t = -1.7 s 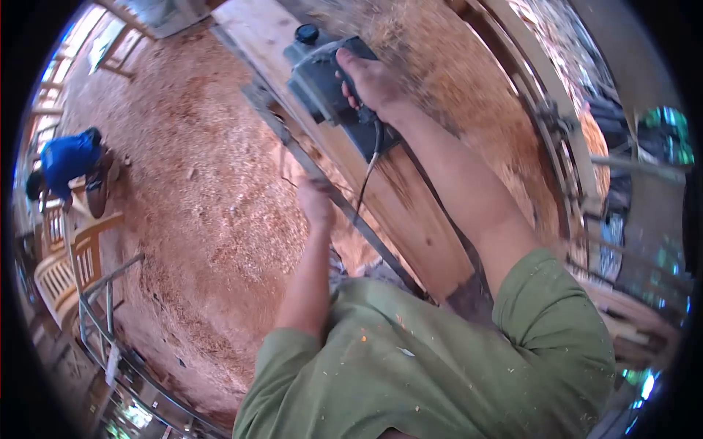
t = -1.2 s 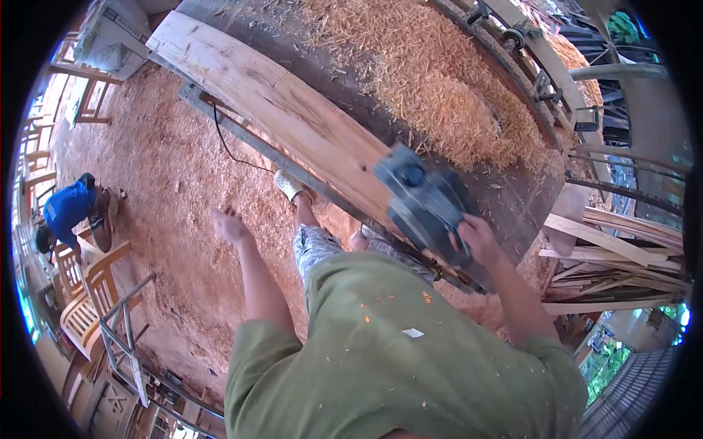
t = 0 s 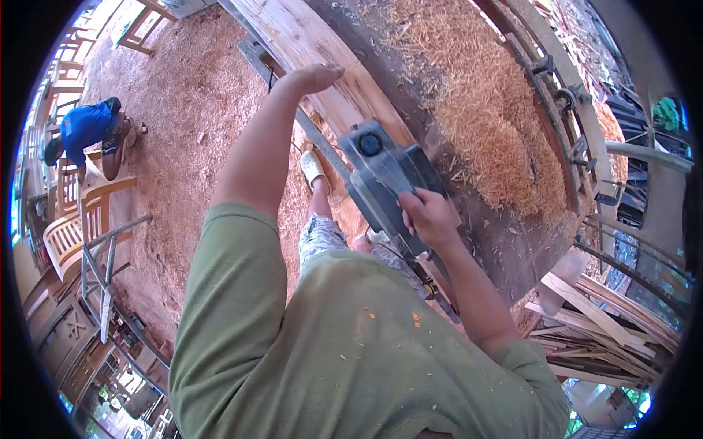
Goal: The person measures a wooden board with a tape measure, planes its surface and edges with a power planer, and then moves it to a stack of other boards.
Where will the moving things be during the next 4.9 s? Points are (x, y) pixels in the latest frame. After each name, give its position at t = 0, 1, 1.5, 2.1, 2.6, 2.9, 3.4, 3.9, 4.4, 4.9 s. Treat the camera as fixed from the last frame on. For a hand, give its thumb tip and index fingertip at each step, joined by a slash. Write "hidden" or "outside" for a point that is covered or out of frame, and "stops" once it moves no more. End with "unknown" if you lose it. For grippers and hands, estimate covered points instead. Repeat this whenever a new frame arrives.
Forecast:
gray-blue power planer: (391, 187) (273, 36) outside outside (336, 78) (435, 215) (443, 224) (329, 80) outside outside
pinkish knotty wooden board: (324, 77) (339, 103) (319, 53) (314, 51) (293, 37) (293, 37) (344, 99) (283, 22) (272, 24) (264, 6)
left hand: (346, 68)/(329, 67) (424, 211)/(425, 205) (421, 205)/(424, 212) (426, 191)/(421, 199) (303, 183)/(308, 187) (261, 140)/(268, 137) (348, 84)/(332, 86) (384, 176)/(376, 179) (357, 73)/(363, 59) (361, 67)/(352, 76)
right hand: (401, 193)/(404, 212) (264, 8)/(277, 31) outside outside (342, 63)/(345, 87) (457, 236)/(456, 249) (461, 246)/(461, 259) (334, 62)/(338, 88) outside outside

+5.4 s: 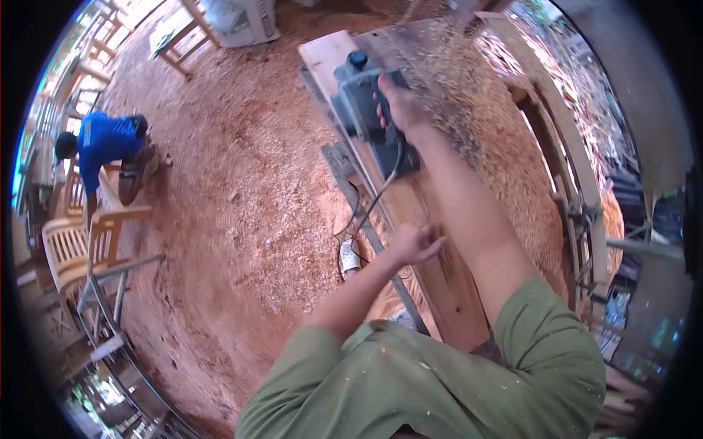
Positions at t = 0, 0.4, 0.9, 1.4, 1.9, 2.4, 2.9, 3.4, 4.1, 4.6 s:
gray-blue power planer: (371, 110) (461, 290) (490, 386) (512, 370) (514, 373) (515, 377) (515, 377) (515, 377) (508, 372) (500, 404)
pinkish knotty wooden board: (409, 203) (445, 220) (445, 220) (442, 304) (431, 332) (452, 349) (449, 345) (455, 338) (450, 323) (435, 302)
left hand: (441, 244)/(429, 244) (322, 313)/(314, 317) (412, 329)/(409, 333) (428, 346)/(421, 346) (413, 370)/(399, 364) (440, 377)/(426, 374) (443, 384)/(437, 370) (475, 317)/(451, 306) (470, 307)/(449, 297) (443, 262)/(425, 254)
right hand: (382, 78)/(376, 102) (476, 301)/(464, 309) (505, 396)/(497, 402) (529, 376)/(517, 378) (533, 372)/(544, 368) (453, 383)/(459, 367) (465, 367)/(457, 358) (478, 387)/(484, 378) (534, 370)/(517, 374) (515, 429)/(505, 425)

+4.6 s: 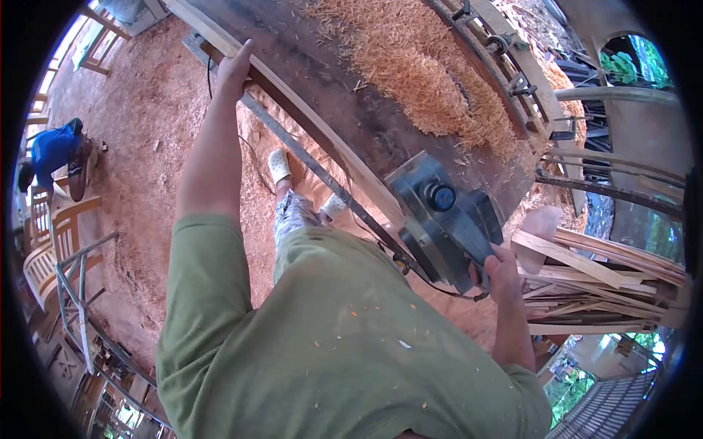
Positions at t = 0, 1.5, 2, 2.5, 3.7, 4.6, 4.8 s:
gray-blue power planer: (445, 223) (379, 168) (290, 74) (218, 23) outside (352, 130) (437, 208)
pinkish knotty wooden board: (291, 104) (276, 79) (233, 38) (192, 9) (244, 36) (233, 39) (233, 39)
left hand: (254, 39)/(253, 54) (248, 31)/(249, 45) (196, 64)/(209, 69) (300, 94)/(309, 93) (332, 115)/(342, 116) (152, 99)/(171, 95) (181, 65)/(196, 66)
right hand: (487, 254)/(471, 261) (417, 192)/(412, 208) (296, 55)/(300, 84) outside/(221, 17) unknown

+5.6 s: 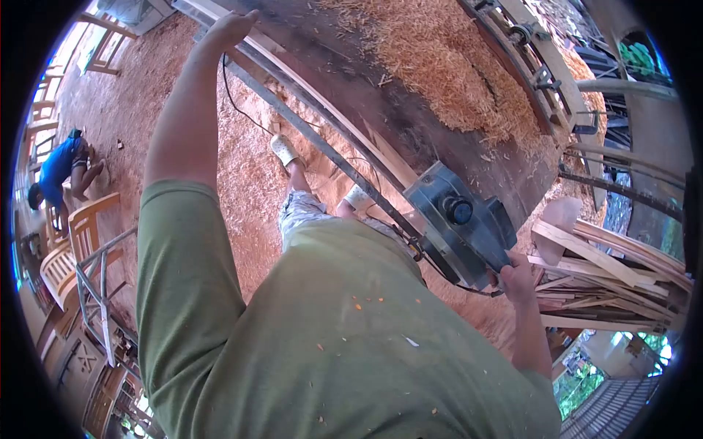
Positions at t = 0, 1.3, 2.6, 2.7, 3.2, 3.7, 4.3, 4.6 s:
gray-blue power planer: (461, 225) (209, 12) outside outside (507, 246) (472, 182) (466, 176) (466, 176)
pinkish knotty wooden board: (308, 86) (272, 67) (223, 21) (223, 21) (223, 21) (296, 89) (276, 124) (252, 138)
left hand: (257, 13)/(245, 17) (310, 86)/(288, 95) (198, 65)/(204, 66) (168, 98)/(173, 102) (292, 105)/(289, 115) (397, 174)/(392, 172) (337, 234)/(336, 212) (314, 250)/(304, 233)
right hand: (499, 264)/(491, 270) outside outside outside (527, 232)/(520, 239) (500, 177)/(488, 184) (430, 173)/(423, 163) (341, 238)/(337, 229)

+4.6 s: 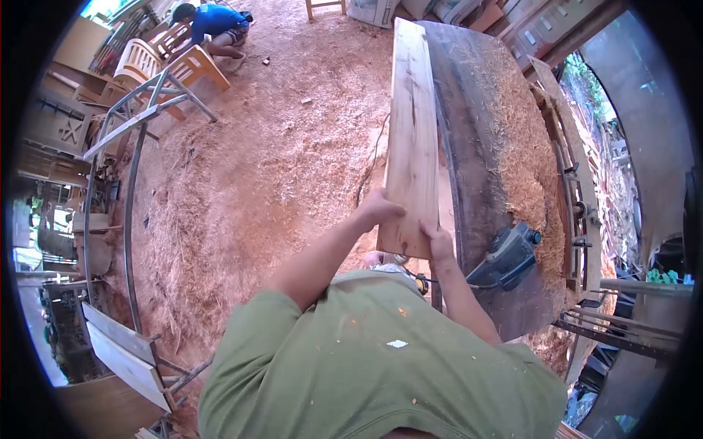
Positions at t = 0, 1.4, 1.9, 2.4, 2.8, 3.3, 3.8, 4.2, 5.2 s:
pinkish knotty wooden board: (412, 132) (245, 380) (205, 415) (173, 421) (126, 405) (115, 393) (113, 397) (114, 398) outside
left hand: (401, 214)/(396, 204) outside outside/(346, 430) (305, 436)/(317, 434) (199, 424)/(209, 425) (179, 411)/(182, 410) (169, 407)/(173, 404) (166, 406)/(172, 405) (295, 401)/(296, 394)
right hand: (425, 220)/(419, 219) (255, 268)/(251, 284) (184, 371)/(195, 373) (178, 398)/(182, 394) (154, 394)/(146, 391) (157, 393)/(147, 385) (153, 389)/(145, 382) (152, 386)/(144, 381) unknown

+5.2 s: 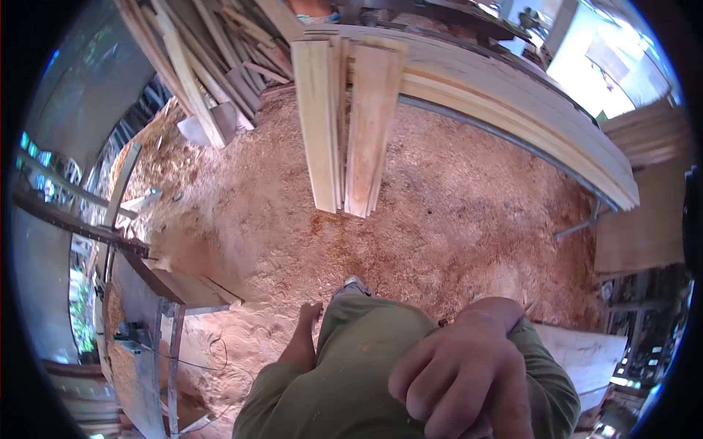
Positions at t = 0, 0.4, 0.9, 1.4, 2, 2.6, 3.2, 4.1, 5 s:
gray-blue power planer: (132, 336) (132, 336) (132, 336) (132, 336) (132, 336) (132, 336) (132, 336) (132, 353) (152, 396)
yellowish wooden board with dark stains: (316, 123) (316, 123) (314, 127) (303, 138) (232, 243) (194, 338) (182, 373) (193, 388) (184, 404)
left hand: (322, 304)/(319, 310) (287, 310)/(288, 315) (298, 307)/(299, 320) (265, 311)/(275, 318) (232, 324)/(256, 315) (176, 391)/(175, 385) (153, 399)/(156, 394) (166, 413)/(177, 411) (149, 414)/(158, 418)
right hand: outside (248, 265)/(207, 247) (293, 50)/(281, 42) (270, 78)/(271, 66) (139, 304)/(138, 300) (112, 249)/(114, 243) (140, 330)/(146, 328) (118, 351)/(127, 353) (143, 398)/(146, 396)

